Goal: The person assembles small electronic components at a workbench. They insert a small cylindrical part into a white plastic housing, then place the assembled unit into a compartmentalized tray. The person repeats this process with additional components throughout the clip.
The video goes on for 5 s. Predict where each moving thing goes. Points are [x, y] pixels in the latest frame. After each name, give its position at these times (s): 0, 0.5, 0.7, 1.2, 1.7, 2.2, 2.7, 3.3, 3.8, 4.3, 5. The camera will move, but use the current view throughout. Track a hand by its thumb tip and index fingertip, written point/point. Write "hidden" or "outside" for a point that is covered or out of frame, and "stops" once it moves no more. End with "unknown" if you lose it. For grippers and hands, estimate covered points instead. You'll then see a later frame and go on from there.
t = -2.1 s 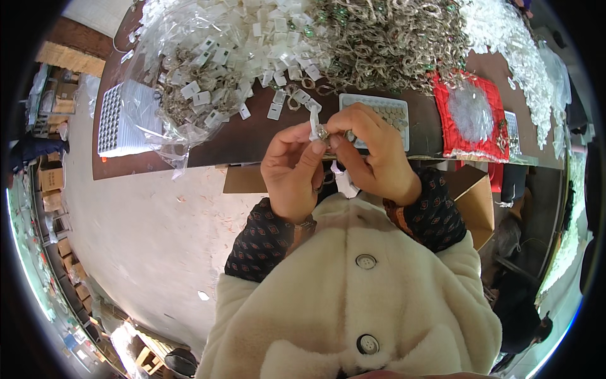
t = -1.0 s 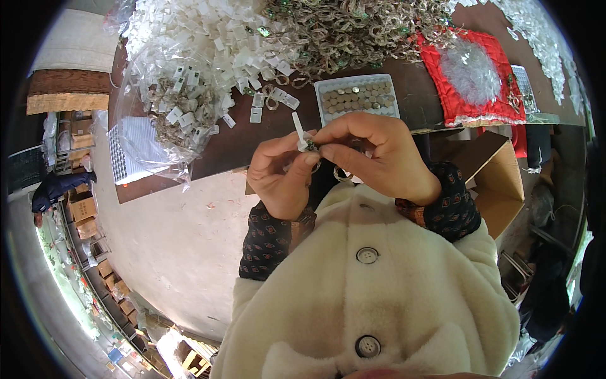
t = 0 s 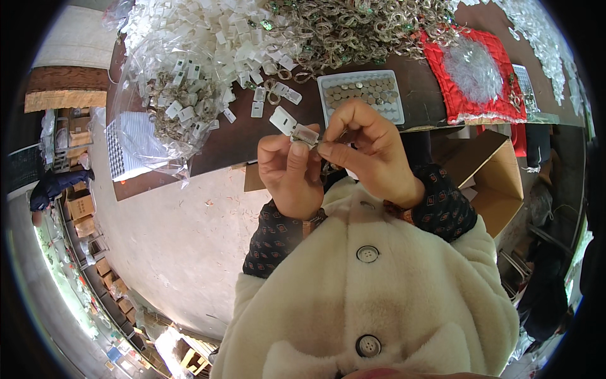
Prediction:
white plastic battery housing: [294, 128] [285, 126] [286, 132] [314, 132] [316, 128] [324, 129] [334, 122] [327, 122] [322, 124] [329, 124] [328, 123]
coiled LED wire string: [345, 140] [322, 149] [318, 169] [334, 168] [329, 157] [341, 168] [345, 171] [338, 165] [337, 164] [338, 167] [344, 164]
left hand: [293, 145]/[285, 139] [276, 139]/[286, 131] [281, 145]/[283, 139] [307, 145]/[309, 138] [308, 141]/[309, 129] [312, 143]/[315, 129] [323, 139]/[327, 128] [314, 135]/[322, 125] [311, 135]/[319, 125] [318, 138]/[322, 131] [318, 133]/[324, 127]
right hand: [324, 149]/[331, 137] [337, 163]/[338, 137] [389, 132]/[387, 121] [366, 114]/[363, 104] [352, 117]/[342, 102] [342, 135]/[338, 123] [339, 134]/[345, 128] [346, 144]/[338, 124] [359, 108]/[351, 96] [351, 127]/[346, 120] [344, 140]/[343, 127]

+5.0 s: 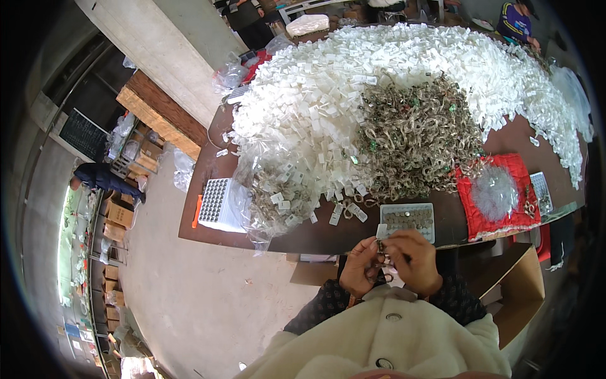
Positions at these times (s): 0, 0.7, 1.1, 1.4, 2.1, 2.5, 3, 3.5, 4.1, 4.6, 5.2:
white plastic battery housing: [382, 237] [382, 252] [380, 251] [400, 257] [404, 255] [402, 256] [408, 254] [394, 251] [356, 252] [339, 248] hidden
white plastic battery housing: [357, 212] [357, 212] [357, 212] [357, 212] [357, 212] [357, 212] [357, 212] [357, 212] [357, 212] [352, 223] [320, 238]
coiled LED wire string: [386, 268] [385, 279] [383, 281] [397, 284] [399, 281] [396, 279] [400, 277] [393, 277] [353, 270] [355, 268] [335, 268]
left hand: [373, 243]/[377, 240] [370, 244]/[382, 245] [369, 249]/[380, 248] [389, 249]/[397, 253] [396, 247]/[402, 248] [397, 248]/[403, 248] [401, 250]/[405, 245] [389, 251]/[390, 248] [346, 248]/[356, 239] [349, 238]/[350, 229] [322, 241]/[327, 235]
right hand: [390, 249]/[391, 240] [392, 259]/[390, 253] [393, 256]/[391, 251] [421, 263]/[423, 248] [489, 217]/[491, 212] [493, 214]/[492, 205] [471, 222]/[472, 214] [402, 249]/[401, 243] [376, 236]/[376, 229] [366, 233]/[367, 232] [342, 202]/[342, 198]

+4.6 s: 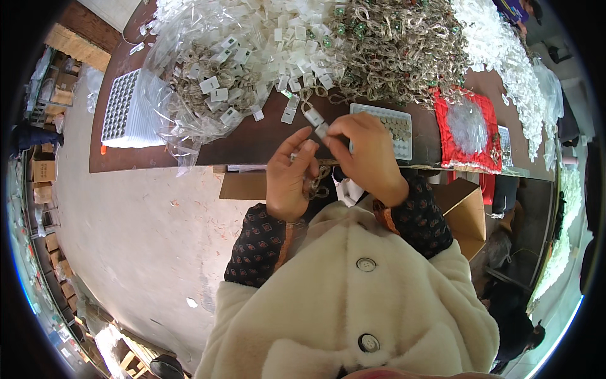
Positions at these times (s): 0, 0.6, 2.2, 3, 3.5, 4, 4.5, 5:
white plastic battery housing: [294, 157] hidden [319, 168] [312, 170] [313, 166] [321, 171] [325, 177] [329, 182]
white plastic battery housing: [317, 123] [269, 143] [333, 149] [335, 151] [337, 143] [339, 143] [332, 141] [349, 145]
coiled LED wire string: [317, 185] [290, 185] hidden hidden hidden hidden hidden hidden
coiled LED wire string: [306, 101] hidden [365, 162] [377, 169] [375, 169] [372, 169] [347, 188] [350, 193]
left hand: [310, 143]/[308, 133] [271, 148]/[276, 140] [338, 161]/[335, 141] [329, 162]/[324, 155] [330, 158]/[320, 150] [338, 160]/[327, 151] [323, 154]/[320, 148] [337, 158]/[336, 152]
right hand: [333, 139]/[336, 137] [296, 96]/[298, 91] [360, 170]/[362, 153] [358, 166]/[354, 156] [354, 170]/[355, 154] [362, 167]/[369, 140] [349, 166]/[355, 150] [365, 175]/[367, 162]

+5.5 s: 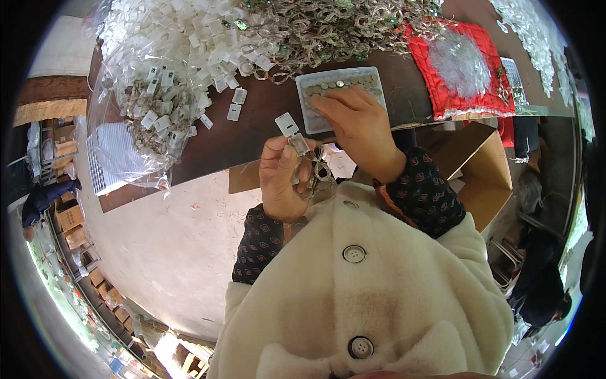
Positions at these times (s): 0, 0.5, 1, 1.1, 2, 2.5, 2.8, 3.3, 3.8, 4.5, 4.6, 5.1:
white plastic battery housing: [295, 177] [284, 176] [281, 174] [281, 174] hidden hidden hidden hidden hidden hidden hidden hidden
white plastic battery housing: [292, 134] [283, 132] [283, 131] [284, 131] [291, 129] [285, 127] [280, 126] [287, 134] [304, 148] [302, 150] [300, 148] [339, 147]
coiled LED wire string: [321, 167] [310, 165] [305, 164] [305, 164] [311, 170] [306, 163] [308, 164] [312, 177] [324, 185] [324, 190] [318, 184] [351, 175]
left hand: [283, 145]/[291, 144] [276, 146]/[278, 140] [272, 144]/[276, 137] [272, 145]/[277, 138] [288, 146]/[286, 136] [278, 139]/[279, 131] [276, 143]/[275, 135] [278, 149]/[282, 141] [284, 153]/[297, 144] [283, 149]/[304, 135] [284, 149]/[306, 135] [321, 149]/[333, 149]
right hand: [331, 115]/[319, 102] [318, 109]/[307, 96] [323, 109]/[314, 98] [324, 109]/[312, 97] [311, 153]/[293, 137] [311, 91]/[305, 81] [297, 127]/[289, 122] [299, 152]/[295, 128] [314, 154]/[305, 142] [315, 160]/[307, 152] [317, 159]/[309, 153] [393, 138]/[393, 124]

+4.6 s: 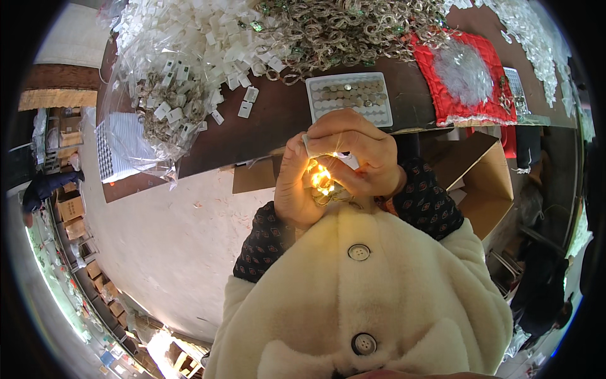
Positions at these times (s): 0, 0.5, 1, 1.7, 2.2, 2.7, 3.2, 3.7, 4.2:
white plastic battery housing: [308, 145] [344, 147] [347, 146] [340, 153] [202, 105] hidden hidden hidden hidden
white plastic battery housing: [248, 102] [248, 102] [248, 102] [248, 102] [248, 102] [247, 101] [245, 124] [259, 121] [243, 127]
coiled LED wire string: [323, 181] [355, 174] [355, 175] [346, 183] [230, 139] hidden hidden hidden hidden
left hand: [293, 146]/[313, 134] [327, 148]/[339, 148] [336, 147]/[345, 137] [326, 154]/[327, 146] [188, 114]/[187, 97] [200, 134]/[191, 120] [247, 135]/[249, 124] [260, 132]/[263, 121] [246, 140]/[253, 123]
right hand: [323, 156]/[316, 149] [397, 141]/[397, 127] [438, 97]/[439, 90] [355, 148]/[353, 143] [298, 117]/[289, 107] [260, 103]/[261, 100] [260, 39]/[265, 32] [269, 28]/[271, 20] [251, 73]/[249, 55]

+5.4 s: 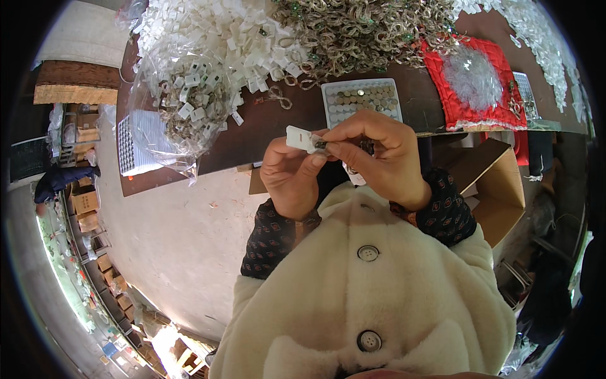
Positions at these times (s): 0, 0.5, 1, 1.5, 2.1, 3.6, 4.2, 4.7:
white plastic battery housing: [307, 141] [299, 140] [298, 139] [294, 133] [311, 133] [314, 122] [315, 127] [335, 137]
coiled LED wire string: [360, 152] [351, 155] [353, 148] [322, 164] [337, 162] [337, 155] [333, 168] [335, 180]
left hand: [319, 159]/[302, 144] [311, 161]/[291, 145] [310, 157]/[290, 149] [298, 154]/[290, 142] [308, 149]/[306, 140] [309, 137]/[309, 127] [310, 143]/[309, 133] [323, 148]/[325, 141]
right hand: [333, 149]/[328, 138] [329, 162]/[320, 148] [328, 151]/[330, 143] [322, 160]/[314, 145] [372, 113]/[366, 105] [352, 110]/[339, 97] [329, 135]/[324, 129] [340, 127]/[337, 116]

